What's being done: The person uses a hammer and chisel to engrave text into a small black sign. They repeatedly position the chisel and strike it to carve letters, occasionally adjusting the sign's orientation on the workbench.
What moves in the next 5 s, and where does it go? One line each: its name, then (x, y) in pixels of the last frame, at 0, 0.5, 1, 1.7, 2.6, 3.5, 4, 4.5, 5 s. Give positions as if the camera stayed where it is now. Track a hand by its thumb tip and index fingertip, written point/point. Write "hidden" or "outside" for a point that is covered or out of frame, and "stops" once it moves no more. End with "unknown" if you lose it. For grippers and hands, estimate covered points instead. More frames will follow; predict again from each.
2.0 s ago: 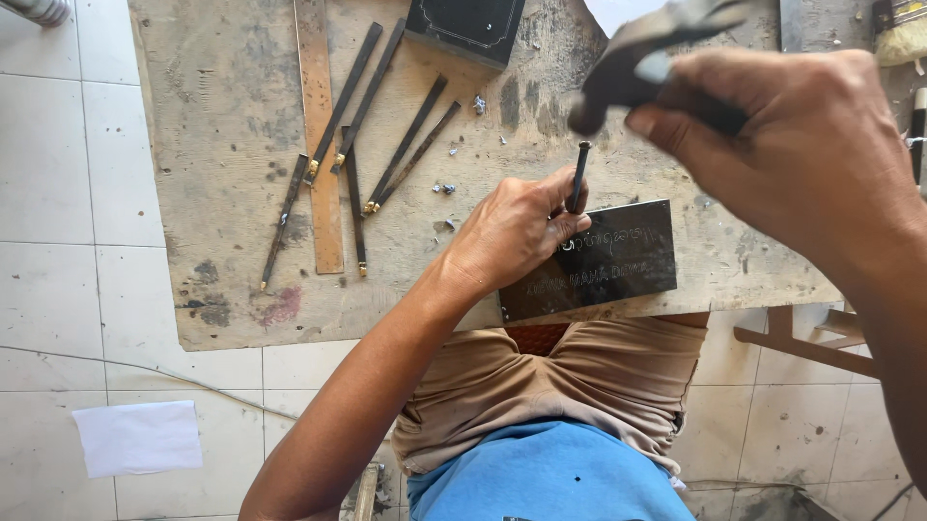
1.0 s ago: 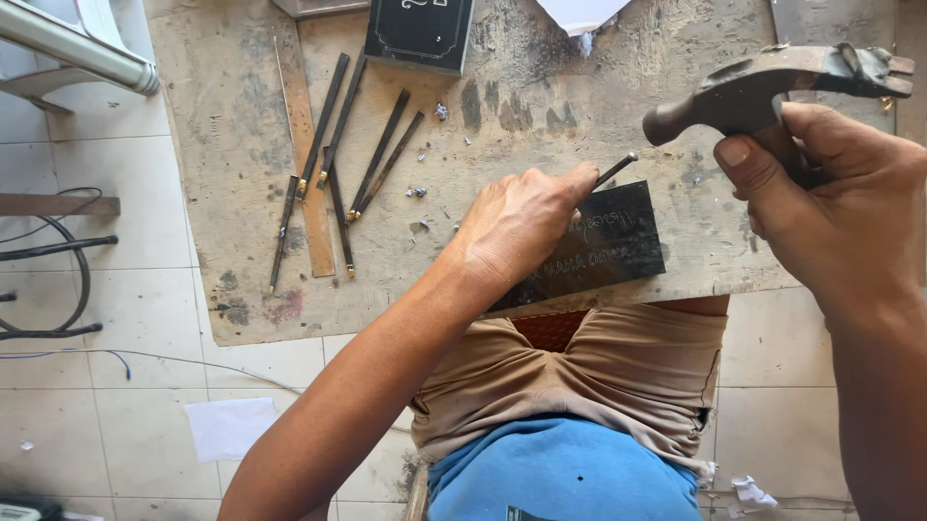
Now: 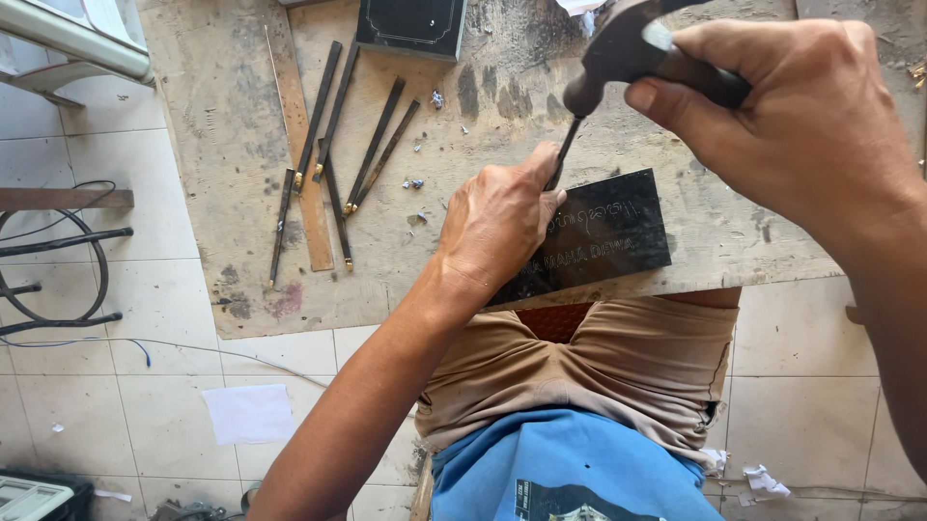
claw hammer: (684, 69) (627, 49) (599, 44) (697, 262) (692, 213) (592, 214) (564, 188) (551, 192) (557, 204)
small steel chisel: (558, 166) (539, 160) (504, 162) (458, 224) (376, 181) hidden hidden hidden hidden
partly engraved black sign: (582, 239) (582, 239) (582, 239) (564, 240) (551, 253) stops
left hand: (559, 200)/(547, 172) (551, 194)/(532, 161) (521, 182)/(512, 166) (471, 232)/(458, 248) (393, 198)/(376, 153) (513, 236)/(503, 217) (481, 215)/(473, 208) (505, 222)/(497, 220) (511, 246)/(503, 252)
right hand: (638, 92)/(655, 72) (587, 80)/(608, 52) (564, 76)/(593, 63) (663, 252)/(663, 270) (627, 233)/(641, 197) (460, 259)/(505, 227) (425, 241)/(482, 194) (451, 220)/(493, 199) (476, 219)/(497, 209)

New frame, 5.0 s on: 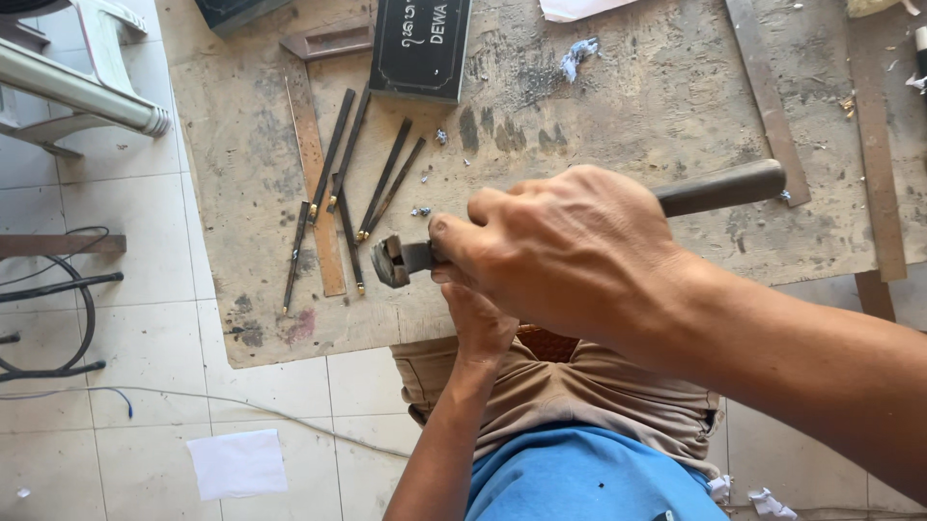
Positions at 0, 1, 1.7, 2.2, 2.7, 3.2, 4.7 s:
claw hammer: (550, 227) (569, 249) (554, 222) (549, 212) (716, 236) (747, 242) (632, 209)
small steel chisel: hidden hidden hidden hidden (567, 230) (592, 224) (484, 263)
left hand: (507, 271)/(501, 276) (508, 265)/(503, 266) (503, 259)/(499, 247) (489, 256)/(489, 234) (553, 249)/(566, 231) (548, 236)/(573, 222) (504, 249)/(491, 262)
right hand: (481, 242)/(499, 234) (503, 264)/(505, 253) (493, 236)/(495, 218) (476, 208)/(490, 210) (678, 255)/(683, 233) (709, 231)/(717, 245) (587, 232)/(590, 201)

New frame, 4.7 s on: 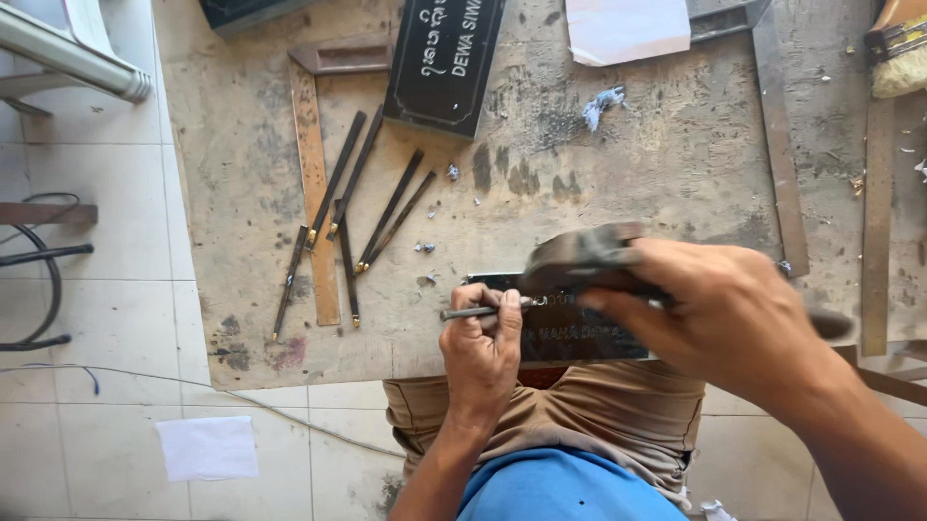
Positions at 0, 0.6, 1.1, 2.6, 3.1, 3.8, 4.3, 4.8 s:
claw hammer: (652, 287) (550, 289) (537, 291) (590, 269) (570, 336) (553, 326) (715, 301) (753, 334)
small steel chisel: (490, 308) hidden hidden (466, 329) hidden hidden (608, 366) (669, 401)
left hand: (512, 296)/(497, 308) (505, 320)/(498, 308) (499, 306)/(487, 290) (504, 317)/(481, 308) (518, 322)/(509, 336) (549, 297)/(508, 288) (581, 381)/(576, 397) (669, 406)/(677, 396)
right hand: (605, 305)/(608, 269) (503, 302)/(500, 296) (498, 297)/(465, 281) (521, 285)/(546, 269) (502, 351)/(506, 334) (492, 342)/(458, 294) (680, 299)/(683, 317) (746, 312)/(729, 299)

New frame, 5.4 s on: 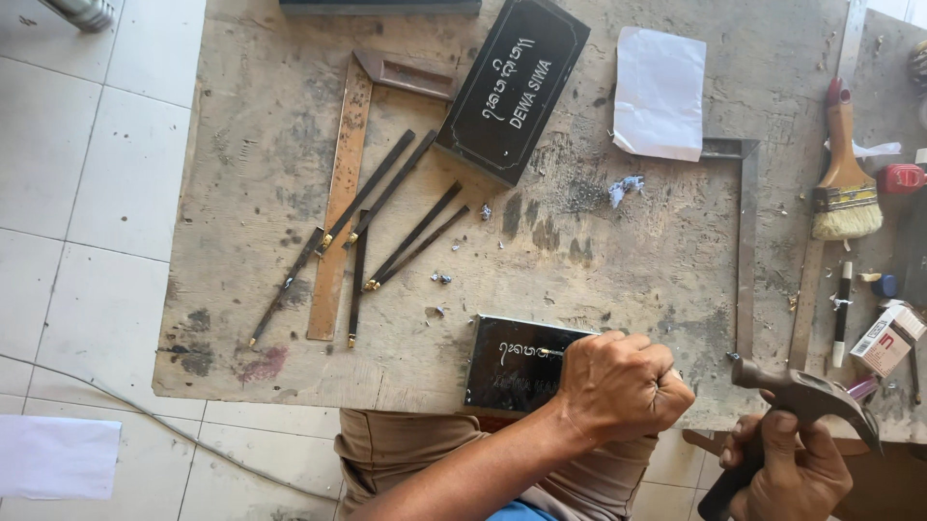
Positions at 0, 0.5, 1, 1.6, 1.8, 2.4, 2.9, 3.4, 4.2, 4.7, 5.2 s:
claw hammer: (775, 427) (756, 415) (748, 399) (747, 345) (744, 322) (707, 266) (675, 410) (684, 381) (676, 364) hidden hidden
small steel chisel: (597, 366) (594, 361) (599, 356) (603, 337) (595, 329) (516, 321) (455, 315) (438, 317) (379, 263) (491, 244) (624, 248)
partly engraved black sign: (547, 370) (547, 370) (547, 370) (547, 370) (547, 370) (547, 370) (547, 370) (565, 343) stops
left hand: (662, 378)/(642, 387) (658, 369)/(639, 379) (654, 355)/(637, 367) (637, 320)/(625, 345) (625, 311)/(617, 336) (618, 326)/(630, 363) (472, 321)/(444, 329) (460, 328)/(444, 325) (415, 272)/(436, 257) (534, 276)/(532, 269) (648, 295)/(627, 272)
right hand: (780, 401)/(768, 399) (761, 392)/(742, 403) (749, 382)/(730, 381) (737, 324)/(724, 317) (723, 304)/(713, 291) (680, 268)/(677, 248) (627, 413)/(644, 397) (660, 376)/(649, 358) (652, 355)/(646, 366) unknown

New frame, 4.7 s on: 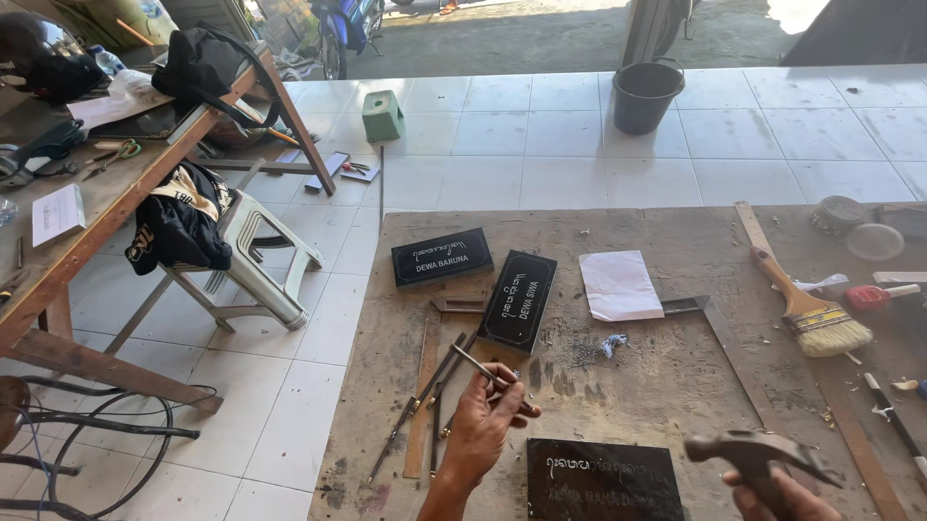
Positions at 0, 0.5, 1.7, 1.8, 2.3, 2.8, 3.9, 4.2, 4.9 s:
claw hammer: hidden hidden (747, 467) (743, 461) (713, 429) (670, 390) (592, 407) (585, 426) (686, 438)
small steel chisel: (490, 375) (555, 361) (644, 451) (643, 450) (633, 439) (612, 426) (559, 443) (550, 458) (598, 424)
left hand: (518, 390)/(518, 387) (575, 384)/(566, 376) (609, 460)/(619, 468) (607, 458)/(622, 465) (599, 446)/(614, 446) (604, 456)/(592, 438) (575, 450)/(564, 436) (567, 463)/(558, 456) (598, 448)/(596, 408)

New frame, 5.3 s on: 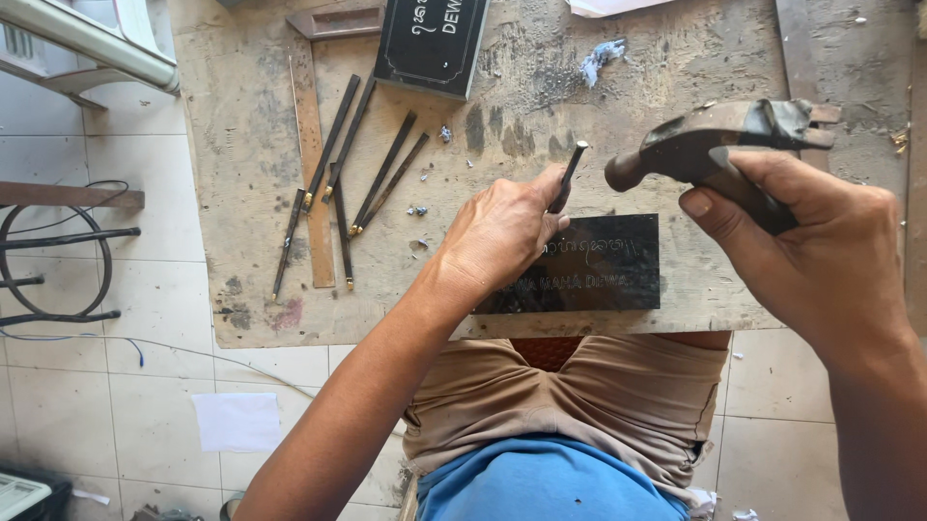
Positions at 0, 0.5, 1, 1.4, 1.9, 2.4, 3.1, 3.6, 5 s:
claw hammer: (742, 185) (703, 136) (605, 121) (577, 144) (594, 152) (572, 146) (535, 217) (531, 244) (634, 193)
small steel chisel: (565, 181) (566, 192) (523, 195) (498, 212) (518, 208) (519, 206) (488, 246) hidden (543, 226)
left hand: (564, 227)/(552, 197) (562, 228)/(554, 200) (544, 216)/(530, 199) (528, 217)/(510, 216) (541, 232)/(527, 215) (539, 233)/(531, 214) (517, 247)/(499, 226) (509, 267)/(497, 281) (552, 241)/(552, 200)
right hand: (692, 198)/(711, 166) (657, 151)/(677, 135) (549, 139)/(606, 122) (484, 163)/(548, 145) (545, 170)/(570, 143) (519, 163)/(542, 137) (448, 238)/(481, 195) (455, 254)/(481, 236) (589, 217)/(595, 179)

